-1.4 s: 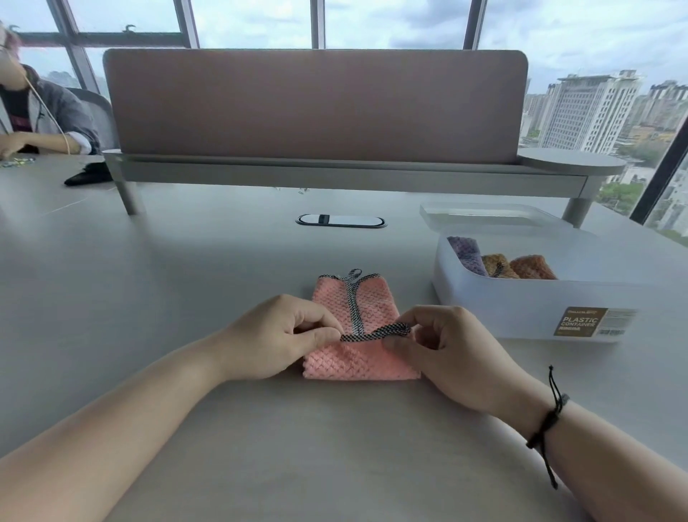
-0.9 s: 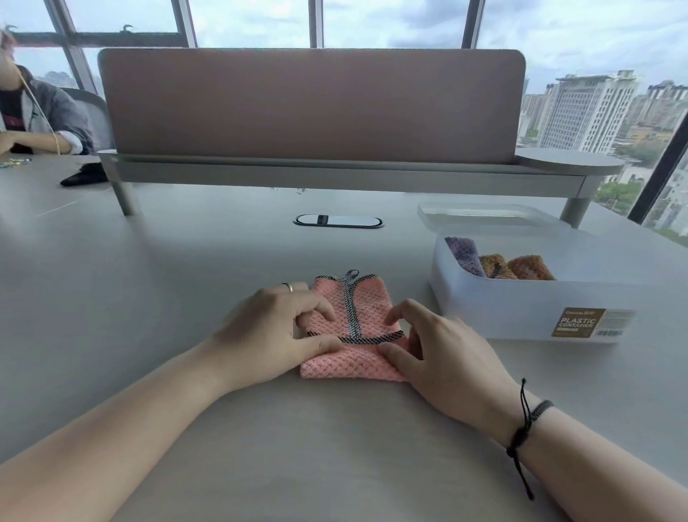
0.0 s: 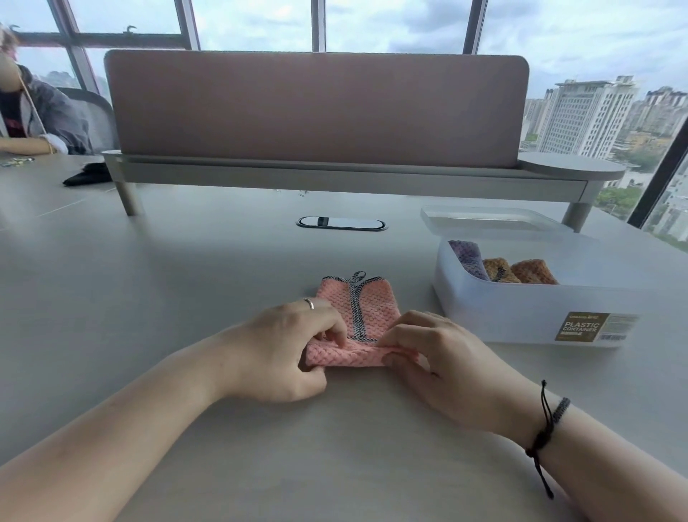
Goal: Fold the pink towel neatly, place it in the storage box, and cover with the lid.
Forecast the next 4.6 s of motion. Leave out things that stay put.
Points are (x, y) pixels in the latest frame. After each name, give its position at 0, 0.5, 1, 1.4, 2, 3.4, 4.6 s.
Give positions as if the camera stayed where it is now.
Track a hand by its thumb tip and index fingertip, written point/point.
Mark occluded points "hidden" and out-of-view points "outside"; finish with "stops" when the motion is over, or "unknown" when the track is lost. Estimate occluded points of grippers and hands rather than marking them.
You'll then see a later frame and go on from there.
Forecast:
pink towel: (358, 326) (364, 327) (364, 341) (363, 342) (359, 340) (357, 346) (542, 235)
left hand: (322, 369)/(345, 345) (335, 320)/(333, 320) (338, 335)/(330, 322) (323, 333)/(358, 331) (324, 359)/(360, 310) (360, 326)/(336, 264) (501, 225)/(508, 204)
right hand: (385, 355)/(374, 350) (394, 334)/(390, 320) (388, 337)/(399, 324) (361, 384)/(356, 335) (376, 367)/(374, 332) (362, 351)/(407, 373) (540, 239)/(527, 225)

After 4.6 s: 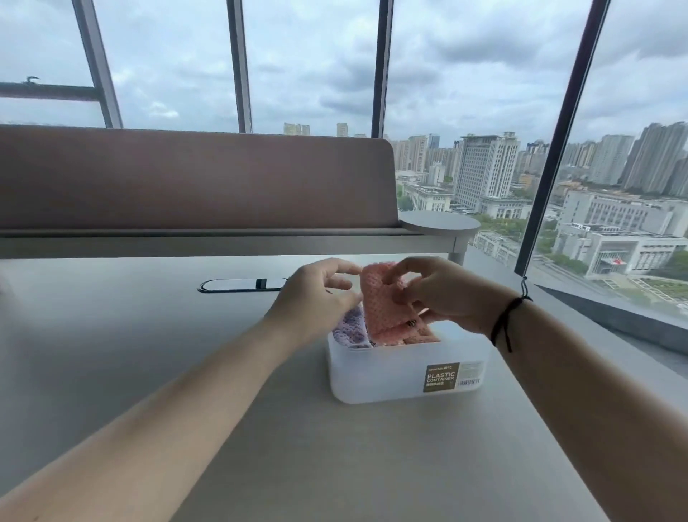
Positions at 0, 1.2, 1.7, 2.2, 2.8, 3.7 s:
pink towel: (387, 303) (247, 391) (247, 391) (247, 391) hidden hidden
translucent plastic storage box: (407, 355) (262, 419) (256, 425) (249, 426) (247, 437) (239, 439)
translucent box lid: hidden (249, 313) (246, 293) (251, 274) (255, 372) (249, 373)
left hand: (360, 293)/(365, 274) (190, 354)/(190, 329) (175, 336)/(186, 317) (126, 323)/(166, 313) (162, 345)/(175, 324) (178, 351)/(186, 315)
right hand: (398, 302)/(385, 290) (326, 330)/(336, 313) (351, 319)/(330, 316) (373, 309)/(323, 319) (324, 359)/(315, 321) (332, 355)/(320, 321)

